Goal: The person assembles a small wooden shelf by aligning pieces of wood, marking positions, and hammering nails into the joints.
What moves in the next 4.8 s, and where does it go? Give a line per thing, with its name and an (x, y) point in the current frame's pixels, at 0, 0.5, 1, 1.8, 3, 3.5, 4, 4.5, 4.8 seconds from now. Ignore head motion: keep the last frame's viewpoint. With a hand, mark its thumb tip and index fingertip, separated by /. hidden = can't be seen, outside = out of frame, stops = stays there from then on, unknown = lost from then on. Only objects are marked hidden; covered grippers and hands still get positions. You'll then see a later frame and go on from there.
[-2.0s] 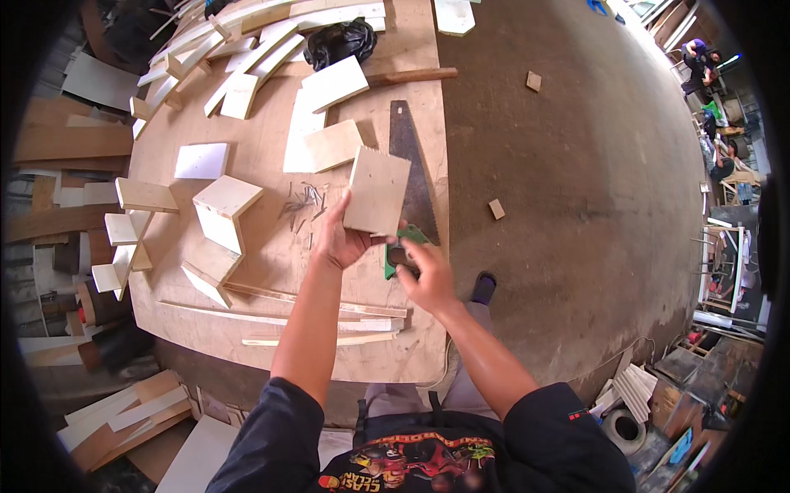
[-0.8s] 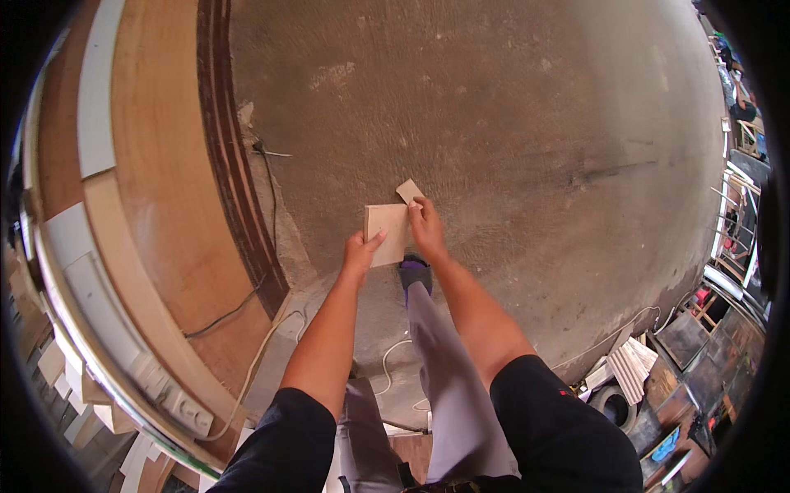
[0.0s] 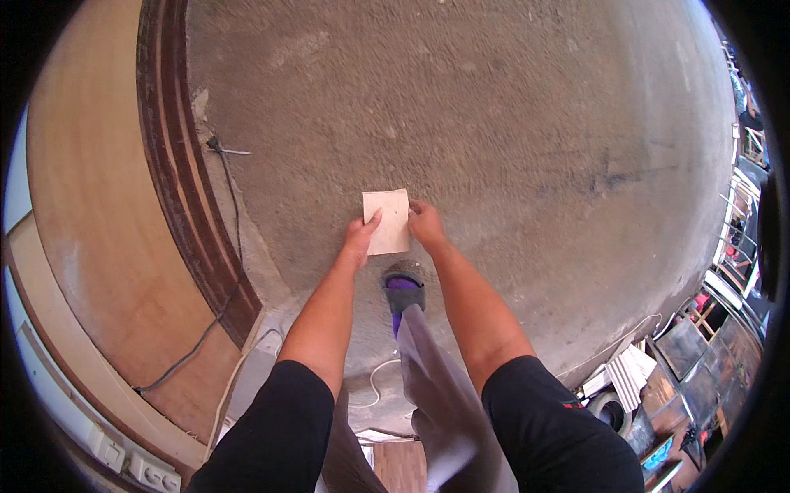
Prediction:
square plywood board: (386, 221) (359, 238) hidden hidden hidden hidden hidden hidden hidden
left hand: (379, 209)/(384, 211) (339, 230)/(352, 215) unknown
right hand: (406, 210)/(408, 198) (422, 198)/(417, 189) unknown

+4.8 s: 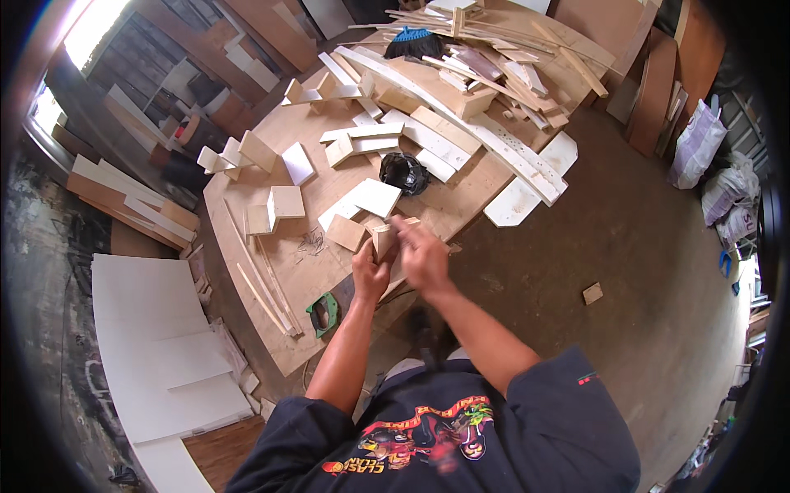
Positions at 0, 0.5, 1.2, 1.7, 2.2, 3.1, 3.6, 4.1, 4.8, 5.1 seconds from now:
square plywood board: (385, 244) (368, 265) (316, 316) (299, 332) (296, 338) (301, 338) (294, 334) (296, 346) (281, 348) (274, 343)
dark sandpaper block: (395, 228) (369, 253) (324, 291) (293, 314) (294, 324) (299, 344) (316, 335) (309, 348) (308, 339) (301, 340)
left hand: (392, 246)/(387, 238) (373, 268)/(371, 257) (311, 313)/(309, 298) (295, 327)/(294, 318) (296, 337)/(293, 325) (305, 339)/(299, 328) (295, 345)/(297, 336) (290, 354)/(293, 349) (276, 350)/(274, 340) (265, 341)/(267, 327)
right hand: (403, 233)/(395, 217) (383, 262)/(370, 241) (333, 301)/(323, 279) (302, 320)/(290, 300) (303, 331)/(293, 314) (313, 346)/(293, 334) (325, 336)/(309, 326) (317, 349)/(303, 340) (313, 339)/(303, 326) (306, 345)/(295, 330)

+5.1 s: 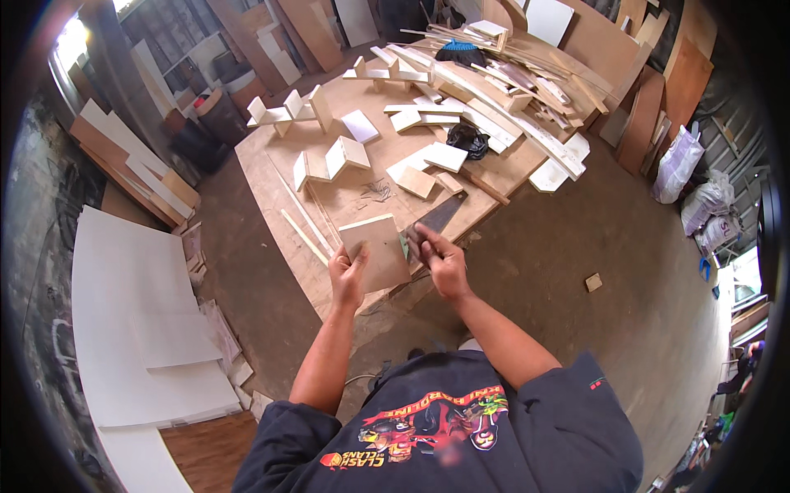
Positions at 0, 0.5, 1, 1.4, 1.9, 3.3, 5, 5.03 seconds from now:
square plywood board: (375, 253) (382, 264) (366, 253) (370, 258) (354, 262) (427, 211) (410, 263) (411, 261)
dark sandpaper block: (416, 242) (398, 224) (404, 239) (376, 225) (373, 221) (473, 184) (495, 147) (495, 147)
green-handled hand saw: (434, 218) (434, 218) (434, 218) (434, 218) (434, 218) (434, 218) (424, 234) (424, 234)
left hand: (367, 248)/(366, 236) (372, 250)/(376, 243) (359, 244)/(361, 234) (368, 253)/(366, 242) (345, 254)/(343, 245) (414, 193)/(417, 205) (383, 249)/(393, 261) (384, 247)/(394, 258)
right hand: (420, 248)/(411, 230) (407, 223)/(395, 209) (411, 237)/(399, 226) (384, 226)/(378, 214) (381, 221)/(376, 213) (474, 190)/(479, 184) (425, 243)/(420, 230) (425, 241)/(421, 229)

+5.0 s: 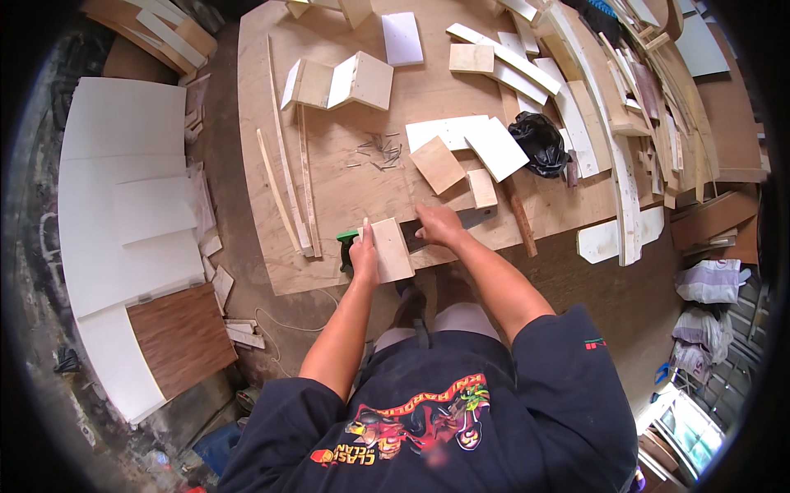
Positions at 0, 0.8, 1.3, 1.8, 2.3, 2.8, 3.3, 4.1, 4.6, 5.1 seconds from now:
square plywood board: (390, 250) (518, 167) (563, 137) (439, 157) (288, 223) (298, 233) (293, 240) (424, 164) (599, 134) (617, 126)
green-handled hand saw: (417, 234) (543, 165) (576, 145) stops
bundle of thin wood strips: (290, 173) (290, 173) (290, 173) (290, 173) (289, 159) (285, 163) (285, 167) (447, 69) (625, 74) (643, 93)
left hand: (364, 223)/(374, 232) (491, 138)/(495, 146) (539, 113)/(540, 127) (397, 124)/(418, 150) (262, 197)/(284, 207) (276, 204)/(301, 208) (275, 210)/(301, 217) (407, 112)/(434, 137) (586, 98)/(583, 121) (600, 94)/(592, 110)
right hand: (418, 233)/(421, 214) (553, 173)/(558, 169) (579, 158)/(585, 158) (457, 149)/(459, 142) (306, 183)/(328, 170) (295, 200)/(317, 190) (295, 212)/(316, 198) (432, 129)/(461, 128) (623, 131)/(631, 126) (646, 125)/(652, 116)

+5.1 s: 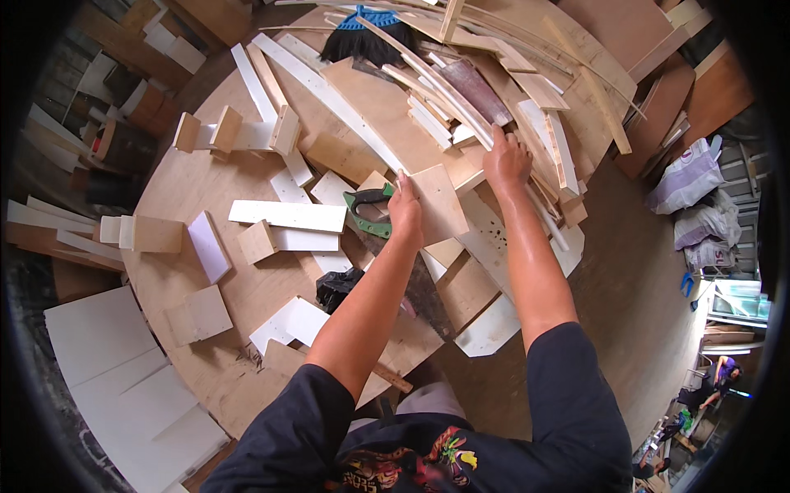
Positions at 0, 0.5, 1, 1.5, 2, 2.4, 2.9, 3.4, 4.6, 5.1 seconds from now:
square plywood board: (436, 205) (335, 296) (256, 390) (248, 391) stops
bundle of thin wood strips: (463, 111) (429, 119) (429, 119) (429, 119) hidden hidden hidden hidden hidden hidden
wide wooden shelf with dividers: (141, 233) (141, 233) (141, 233) (141, 233) (140, 231) (142, 233) (124, 258) (209, 453) (556, 317) (540, 297)
narrow white shelf with dividers: (235, 133) (235, 133) (235, 133) (235, 133) (235, 133) (247, 130) (232, 138) (496, 329) (553, 330) (546, 311)
left hand: (400, 172)/(413, 185) (317, 280)/(313, 275) (243, 380)/(244, 374) (207, 345)/(203, 342) (157, 235)/(149, 242) (161, 236)/(162, 238) (114, 264)/(117, 265) outside (538, 358)/(539, 352) (524, 332)/(528, 326)
right hand: (492, 148)/(495, 128) (343, 263)/(345, 252) (254, 367)/(258, 354) (242, 328)/(250, 315) (260, 161)/(269, 162) (291, 126)/(289, 131) (288, 134)/(283, 136) (527, 358)/(517, 336) (548, 357)/(541, 346) (543, 335)/(535, 327)

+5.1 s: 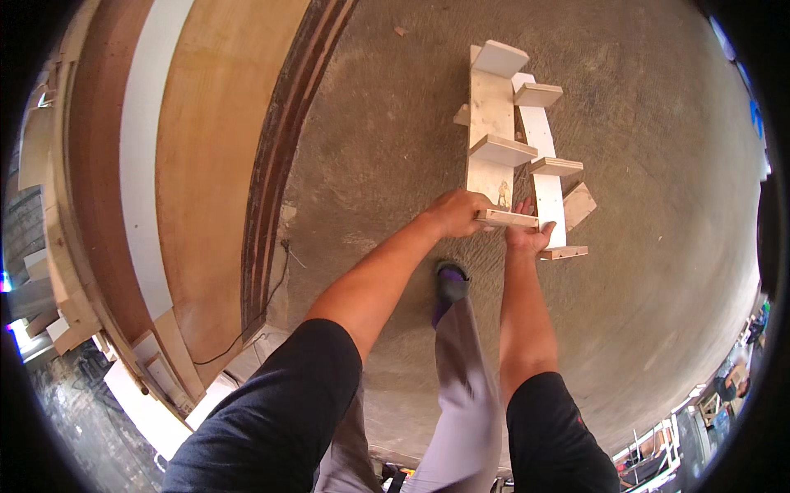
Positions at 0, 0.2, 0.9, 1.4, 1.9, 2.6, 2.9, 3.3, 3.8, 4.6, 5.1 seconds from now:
square plywood board: (146, 384) (146, 384) (146, 384) (146, 384) (146, 384) (143, 388) (138, 400) (135, 397) (123, 409) (112, 408) (114, 404)
wide wooden shelf with dividers: (494, 138) (478, 136) (473, 160) stops
narrow white shelf with dividers: (543, 166) (535, 159) (530, 180) stops
zigzag wooden shelf: (106, 335) (106, 335) (106, 335) (106, 335) (106, 335) (106, 335) (112, 322) (112, 339) (141, 398) (151, 411) (155, 412)
left hand: (487, 228)/(496, 212) (481, 227)/(491, 214) (482, 282)/(476, 253) (277, 430)/(275, 408) (159, 397)/(155, 390) (124, 352)/(130, 347) (91, 299)/(94, 291) (97, 318)/(98, 315) (121, 380)/(124, 373) (134, 398)/(132, 380) (132, 393)/(129, 377)
right hand: (556, 220)/(539, 203) (550, 215)/(535, 202) (537, 243)/(530, 236) (298, 386)/(319, 356) (168, 396)/(168, 384) (152, 382)/(152, 371) (153, 396)/(147, 386) (154, 401)/(148, 391) (133, 401)/(128, 393) (116, 400)/(111, 390) (117, 396)/(112, 383)

